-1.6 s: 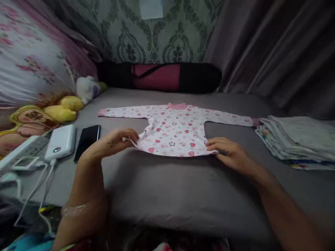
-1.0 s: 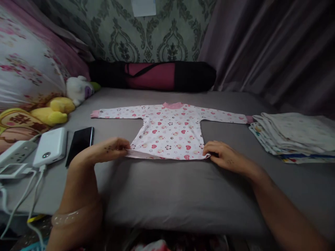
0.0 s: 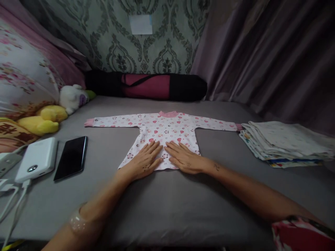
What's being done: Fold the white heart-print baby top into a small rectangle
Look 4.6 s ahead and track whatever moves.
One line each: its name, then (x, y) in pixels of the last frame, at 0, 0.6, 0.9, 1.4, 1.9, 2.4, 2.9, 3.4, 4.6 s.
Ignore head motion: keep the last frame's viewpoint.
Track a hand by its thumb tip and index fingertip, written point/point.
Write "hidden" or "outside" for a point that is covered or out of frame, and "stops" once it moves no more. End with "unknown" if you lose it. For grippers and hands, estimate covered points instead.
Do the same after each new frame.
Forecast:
left hand: (163, 160)/(164, 147) (163, 160)/(163, 147) (162, 160)/(163, 148) (161, 158)/(162, 149) (133, 141)/(134, 143) (137, 141)/(136, 146) (132, 146)/(132, 148) (129, 153)/(129, 154) (135, 142)/(137, 142)
right hand: (170, 160)/(164, 148) (180, 131)/(181, 124) (182, 133)/(183, 126) (186, 159)/(183, 147) (164, 147)/(168, 155) (137, 128)/(136, 125) (137, 123)/(135, 122) (140, 125)/(137, 123) (130, 171)/(124, 176)

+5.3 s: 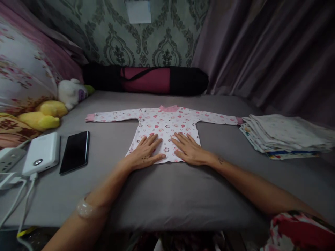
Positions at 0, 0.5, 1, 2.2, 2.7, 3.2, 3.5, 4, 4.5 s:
white heart-print baby top: (167, 132) (167, 132) (167, 132) (165, 134) (165, 135) (171, 133) (174, 131) (173, 134) (168, 137)
left hand: (165, 156)/(163, 140) (165, 156)/(165, 142) (166, 154)/(166, 140) (163, 154)/(167, 140) (164, 154)/(167, 140) (184, 119)/(181, 119) (198, 100)/(193, 104) (182, 103)/(178, 102) (161, 102)/(157, 101)
right hand: (174, 153)/(170, 140) (188, 172)/(176, 170) (178, 119)/(178, 114) (227, 117)/(225, 116) (226, 117)/(227, 116) (211, 105)/(211, 107) (196, 102)/(197, 103) (212, 94)/(207, 96) (205, 100)/(204, 101)

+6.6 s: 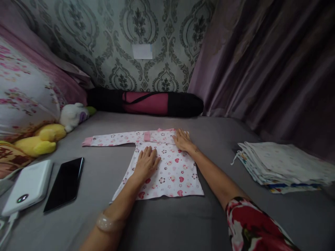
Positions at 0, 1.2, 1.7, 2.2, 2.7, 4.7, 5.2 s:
left hand: (158, 158)/(156, 151) (157, 158)/(155, 150) (143, 153)/(147, 149) (146, 153)/(149, 151) (146, 154)/(149, 152) unknown
right hand: (174, 137)/(177, 131) (157, 137)/(160, 130) (144, 137)/(146, 131) (149, 135)/(154, 129) (160, 132)/(167, 128) (136, 141)/(141, 134) (132, 144)/(140, 131)

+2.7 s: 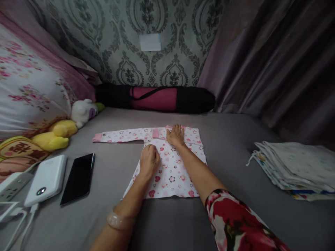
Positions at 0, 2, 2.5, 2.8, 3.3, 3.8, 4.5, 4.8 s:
right hand: (168, 130)/(175, 125) (145, 139)/(149, 131) (141, 141)/(148, 128) (162, 124)/(159, 126) (192, 125)/(178, 129) (188, 130)/(187, 129) (182, 133)/(184, 126) (179, 136)/(183, 130)

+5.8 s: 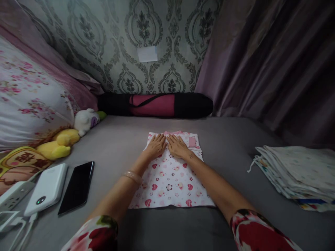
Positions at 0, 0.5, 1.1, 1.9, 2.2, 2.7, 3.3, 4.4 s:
white heart-print baby top: (171, 167) (171, 167) (171, 167) (171, 167) (171, 167) (171, 167) (171, 173) (170, 159)
left hand: (166, 143)/(166, 136) (166, 142)/(164, 135) (161, 140)/(157, 134) (171, 146)/(171, 138) (165, 142)/(165, 136) (161, 155)/(160, 143) (142, 214)/(147, 198) (137, 161)/(137, 161)
right hand: (169, 144)/(167, 136) (173, 142)/(173, 135) (182, 140)/(186, 134) (175, 145)/(173, 138) (181, 142)/(181, 135) (190, 157)/(190, 144) (209, 211)/(199, 199) (208, 167)/(204, 165)

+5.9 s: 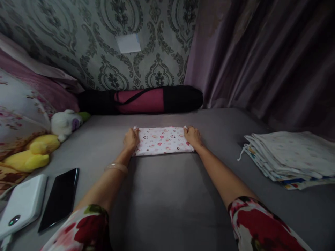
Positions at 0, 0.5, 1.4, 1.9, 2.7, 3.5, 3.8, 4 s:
left hand: (138, 129)/(136, 133) (154, 135)/(153, 131) (153, 138)/(146, 133) (142, 142)/(138, 136) (148, 137)/(145, 132) (159, 140)/(157, 133) (162, 141)/(160, 134) (162, 139)/(162, 133)
right hand: (185, 128)/(187, 131) (172, 132)/(171, 130) (168, 138)/(172, 130) (178, 137)/(183, 131) (176, 135)/(180, 129) (170, 137)/(172, 130) (167, 138)/(168, 131) (165, 138)/(166, 132)

